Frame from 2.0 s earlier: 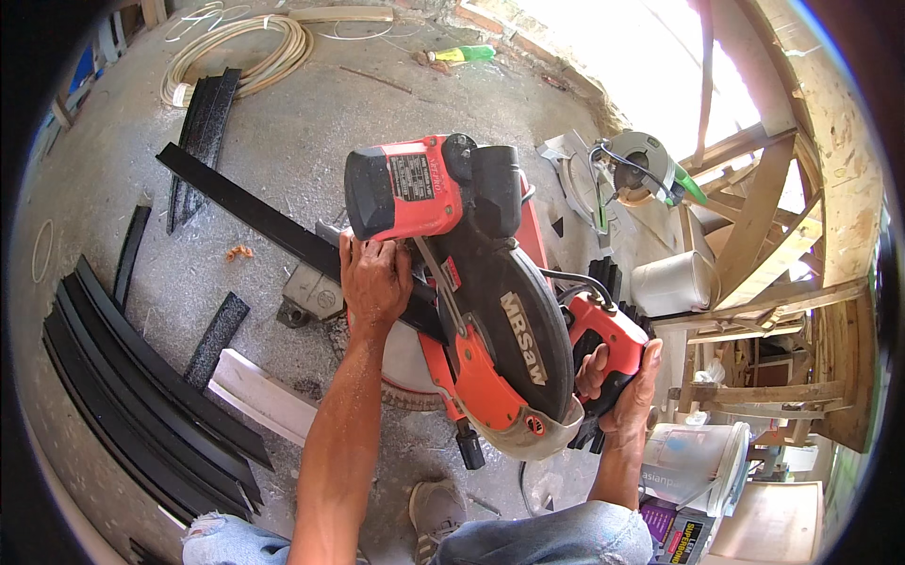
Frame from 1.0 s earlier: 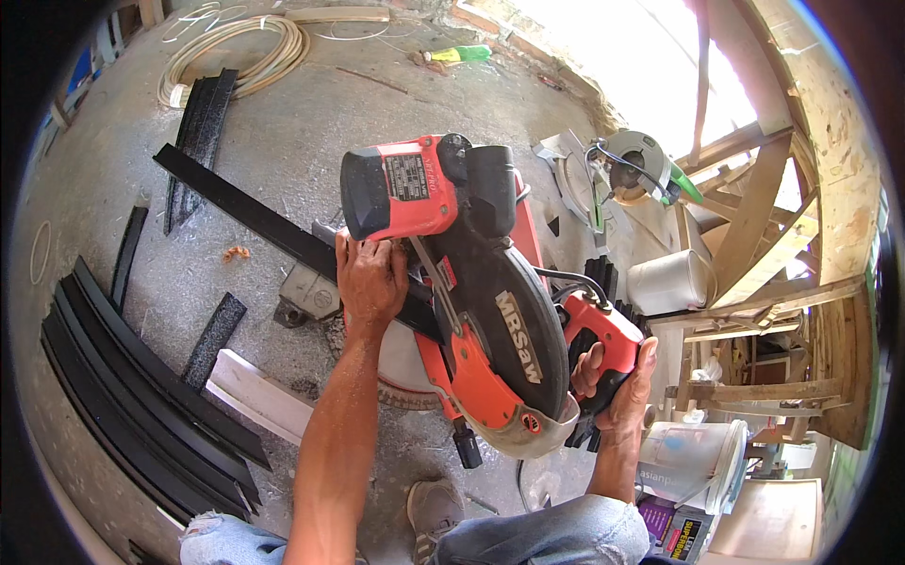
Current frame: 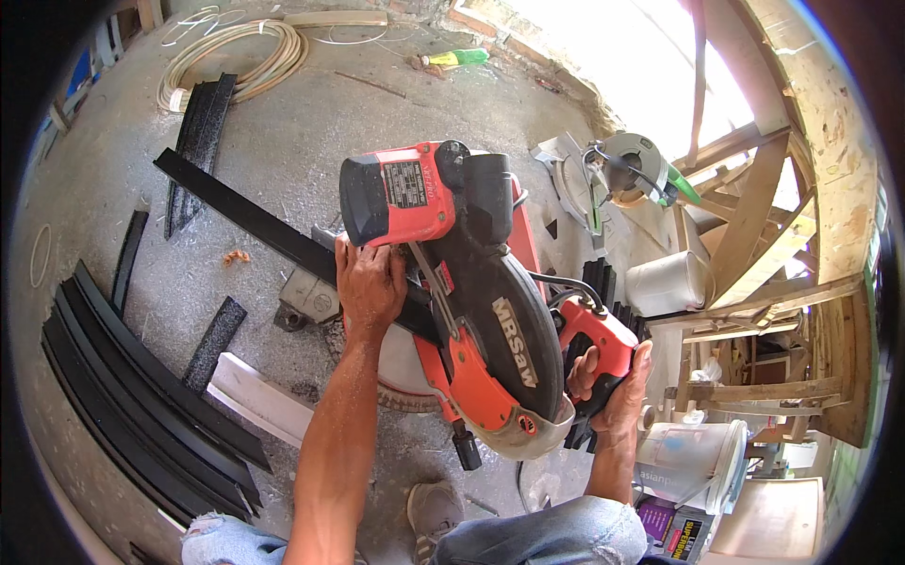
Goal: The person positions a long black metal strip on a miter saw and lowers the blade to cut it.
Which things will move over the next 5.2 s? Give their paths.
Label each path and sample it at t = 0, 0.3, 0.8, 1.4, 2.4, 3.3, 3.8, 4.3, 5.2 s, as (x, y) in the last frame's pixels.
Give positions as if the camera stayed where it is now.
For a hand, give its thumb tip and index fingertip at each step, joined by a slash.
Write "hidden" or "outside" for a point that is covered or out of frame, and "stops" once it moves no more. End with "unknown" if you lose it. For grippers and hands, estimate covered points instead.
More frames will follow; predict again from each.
right hand: (660, 343)/(593, 368) (655, 347)/(591, 369) (654, 349)/(591, 369) (654, 347)/(591, 371) (654, 346)/(591, 371) (655, 351)/(590, 372) (655, 354)/(589, 373) (651, 358)/(584, 376) (625, 370)/(568, 361)

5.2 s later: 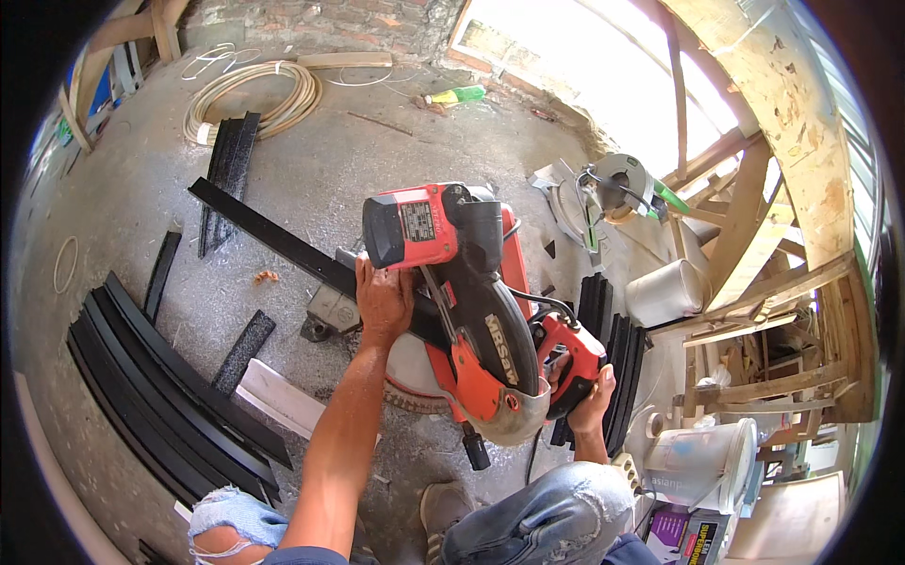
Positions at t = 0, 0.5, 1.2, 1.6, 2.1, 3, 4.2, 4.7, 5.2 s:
long black metal strip: (311, 261) (310, 259) (281, 270) (259, 250) (262, 245) (258, 242) (259, 240) (247, 235) (225, 225)
red and black miter saw: (475, 311) (472, 311) (467, 306) (466, 297) (468, 296) (467, 294) (471, 294) (467, 294) (464, 291)
left hand: (405, 271)/(398, 259) (372, 265)/(356, 245) (250, 253)/(248, 249) (220, 230)/(229, 214) (214, 222)/(224, 208) (207, 219)/(215, 205) (198, 209)/(208, 196) (190, 213)/(198, 192) (161, 202)/(167, 187)
right hand: (614, 365)/(563, 362) (614, 361)/(564, 362) (606, 359)/(562, 364) (609, 357)/(559, 359) (610, 352)/(561, 355) (608, 351)/(561, 356) (611, 351)/(561, 352) (604, 349)/(560, 355) (601, 347)/(557, 353)

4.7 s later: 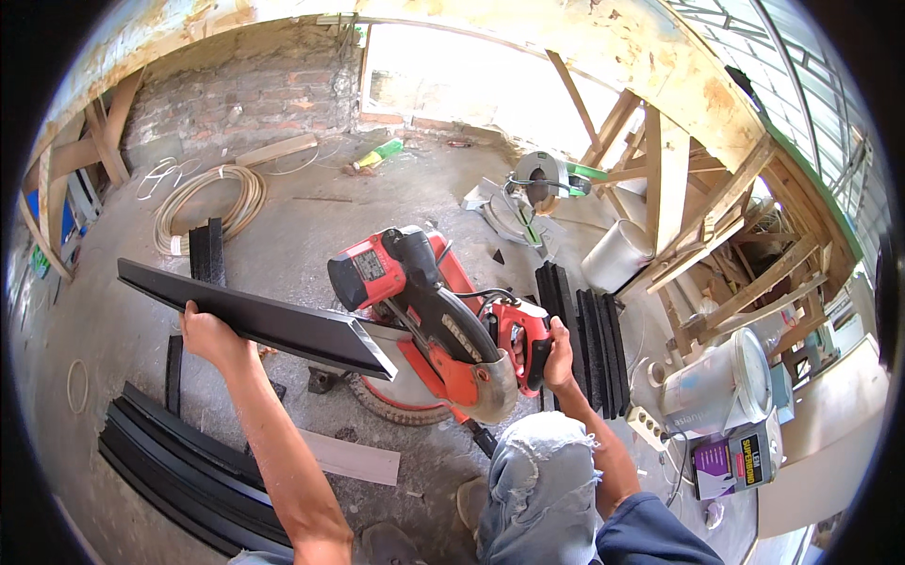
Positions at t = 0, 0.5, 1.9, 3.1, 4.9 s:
long black metal strip: (243, 316) (226, 309) (120, 218) (108, 236) (123, 253)
left hand: (195, 307)/(195, 291) (174, 299)/(172, 289) (132, 276)/(113, 245) (134, 284)/(105, 275) (133, 284)/(105, 279)

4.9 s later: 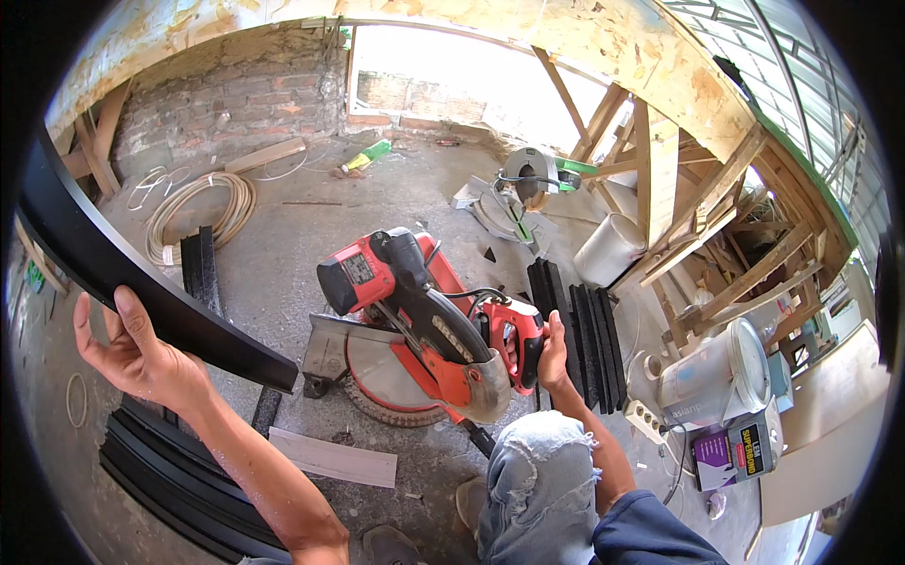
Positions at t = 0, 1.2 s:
red and black miter saw: (419, 312) (405, 276)
right hand: (558, 309)/(513, 335) (479, 212)/(493, 198)

